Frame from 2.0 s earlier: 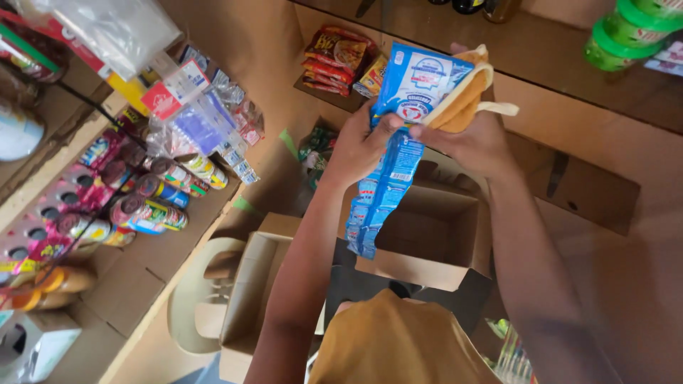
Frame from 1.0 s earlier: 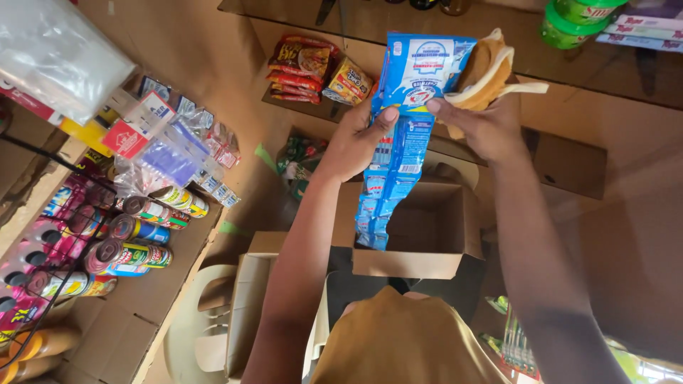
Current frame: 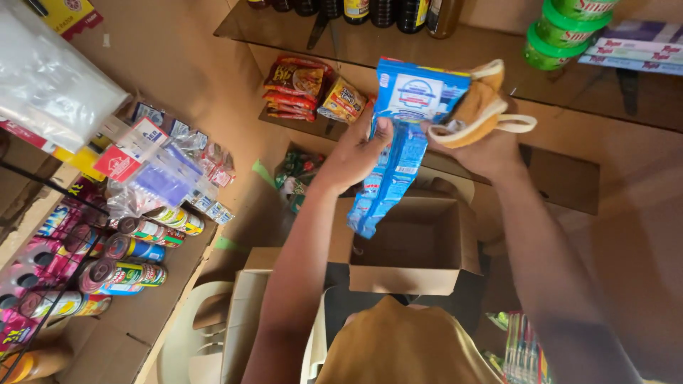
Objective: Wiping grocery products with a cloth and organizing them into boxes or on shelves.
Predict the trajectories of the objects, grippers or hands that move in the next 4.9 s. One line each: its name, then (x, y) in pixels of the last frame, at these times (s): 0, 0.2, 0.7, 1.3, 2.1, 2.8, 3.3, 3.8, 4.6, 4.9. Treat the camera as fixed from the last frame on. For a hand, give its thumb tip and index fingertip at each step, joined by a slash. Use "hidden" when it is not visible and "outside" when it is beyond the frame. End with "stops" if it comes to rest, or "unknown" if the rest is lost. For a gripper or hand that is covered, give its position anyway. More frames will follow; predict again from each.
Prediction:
strip of blue milk sachets: (406, 133) (405, 139) (403, 140) (406, 139) (395, 112) (388, 133) (406, 152) (392, 116) (416, 141) (412, 145)
orange cloth with white trim: (477, 107) (483, 115) (453, 136) (477, 103) (413, 138) (417, 131) (458, 117) (403, 143) (467, 142) (468, 139)
left hand: (390, 121)/(396, 120) (390, 135)/(402, 128) (396, 138)/(405, 114) (408, 156)/(390, 98) (422, 154)/(383, 99) (398, 156)/(377, 108) (414, 161)/(385, 108) (411, 170)/(378, 106) (417, 149)/(397, 96) (407, 152)/(400, 98)
right hand: (421, 138)/(437, 108) (443, 118)/(457, 81) (432, 121)/(437, 105) (425, 131)/(452, 80) (376, 152)/(442, 81) (398, 155)/(400, 114) (426, 126)/(449, 82) (381, 164)/(384, 128) (428, 158)/(438, 100) (432, 140)/(436, 102)

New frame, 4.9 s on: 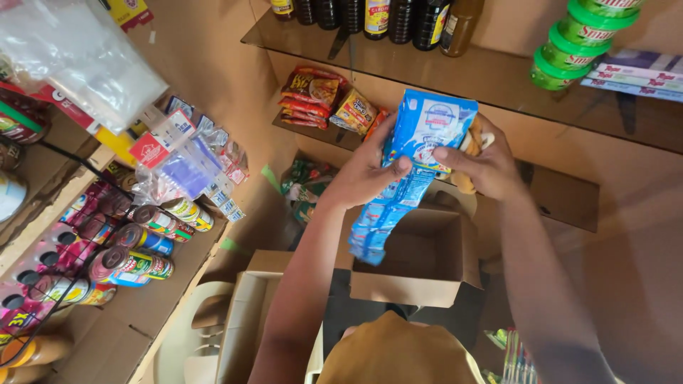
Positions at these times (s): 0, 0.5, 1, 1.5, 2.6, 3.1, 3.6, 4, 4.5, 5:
strip of blue milk sachets: (416, 158) (413, 145) (407, 141) (425, 132) (379, 141) (384, 136) (379, 175) (402, 156) (410, 145) (413, 118)
orange cloth with white trim: (470, 155) (461, 152) (459, 138) (491, 124) (414, 130) (425, 136) (420, 125) (454, 125) (473, 112) (457, 118)
left hand: (412, 162)/(407, 113) (405, 146)/(392, 105) (396, 132)/(397, 116) (403, 156)/(404, 136) (386, 178)/(368, 101) (398, 184)/(365, 115) (392, 178)/(368, 125) (380, 156)/(393, 149) (392, 150)/(400, 129) (387, 110)/(381, 81)
right hand: (435, 154)/(440, 119) (422, 166)/(435, 119) (420, 159)/(431, 118) (444, 131)/(463, 97) (382, 149)/(392, 103) (393, 136)/(436, 90) (408, 102)/(409, 72) (463, 110)/(460, 104) (472, 110)/(463, 93) (469, 104)/(460, 88)

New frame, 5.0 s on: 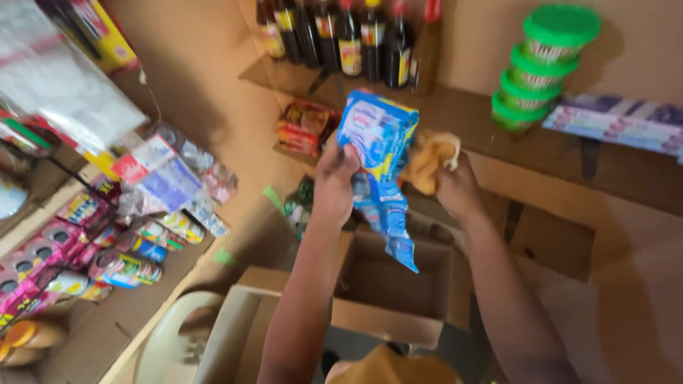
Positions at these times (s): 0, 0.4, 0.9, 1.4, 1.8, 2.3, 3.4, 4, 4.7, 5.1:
strip of blue milk sachets: (380, 155) (392, 137) (408, 137) (399, 154) (382, 171) (380, 165) (381, 176) (380, 171) (379, 151) (339, 145)
orange cloth with white trim: (429, 160) (435, 152) (466, 130) (449, 156) (428, 140) (448, 144) (414, 170) (419, 170) (437, 170) (384, 159)
left hand: (354, 146)/(356, 121) (379, 145)/(366, 111) (382, 169)/(389, 147) (385, 174)/(384, 143) (358, 190)/(368, 147) (388, 192)/(352, 138) (364, 214)/(368, 155) (363, 203)/(364, 150) (374, 190)/(348, 136) (337, 189)/(314, 132)
right hand: (439, 148)/(433, 134) (404, 162)/(416, 110) (414, 145)/(430, 91) (413, 144)/(432, 112) (405, 160)/(400, 165) (430, 138)/(470, 101) (421, 176)/(402, 140) (422, 177)/(399, 144) (410, 160)/(422, 134) (375, 158)/(363, 108)

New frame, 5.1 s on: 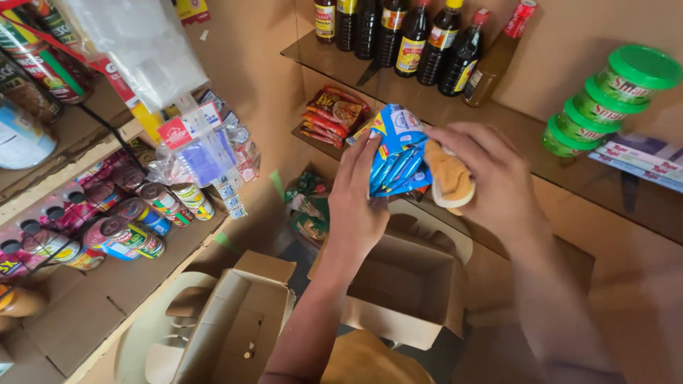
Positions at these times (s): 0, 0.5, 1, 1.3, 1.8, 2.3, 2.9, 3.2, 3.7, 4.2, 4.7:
strip of blue milk sachets: (397, 153) (356, 147) (336, 154) (334, 153) (340, 161) (389, 152) (381, 143) (385, 140) (402, 97) (404, 61) (409, 66)
orange cloth with white trim: (450, 176) (399, 173) (370, 154) (388, 95) (400, 121) (462, 155) (401, 208) (443, 141) (459, 41) (470, 7) (490, 29)
left hand: (384, 194)/(377, 136) (344, 184)/(334, 131) (316, 183)/(319, 132) (331, 188)/(310, 129) (336, 194)/(331, 130) (364, 184)/(357, 138) (377, 151)/(372, 141) (390, 153)/(351, 126) (418, 128)/(347, 68) (410, 105)/(387, 26) (354, 51)/(405, 43)
right hand: (436, 172)/(442, 124) (386, 175)/(384, 132) (383, 150)/(353, 126) (369, 70)/(378, 44) (382, 120)/(388, 91) (383, 180)/(431, 116) (397, 197)/(401, 179) (412, 190)/(422, 145) (449, 41)/(453, 14) (468, 8)/(455, 6) (478, 29)/(483, 5)

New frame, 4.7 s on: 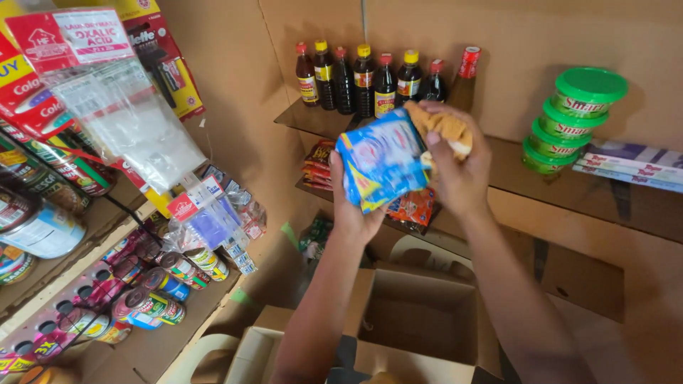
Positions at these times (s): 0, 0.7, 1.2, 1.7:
strip of blue milk sachets: (382, 160) (379, 164) (385, 177) (377, 208)
orange cloth with white trim: (442, 130) (437, 189) (440, 196) (435, 166)
left hand: (330, 156)/(376, 141) (345, 162)/(377, 152) (407, 201)/(359, 156) (388, 238)/(354, 186)
right hand: (430, 134)/(432, 112) (389, 218)/(454, 165) (413, 221)/(425, 187) (427, 167)/(428, 151)

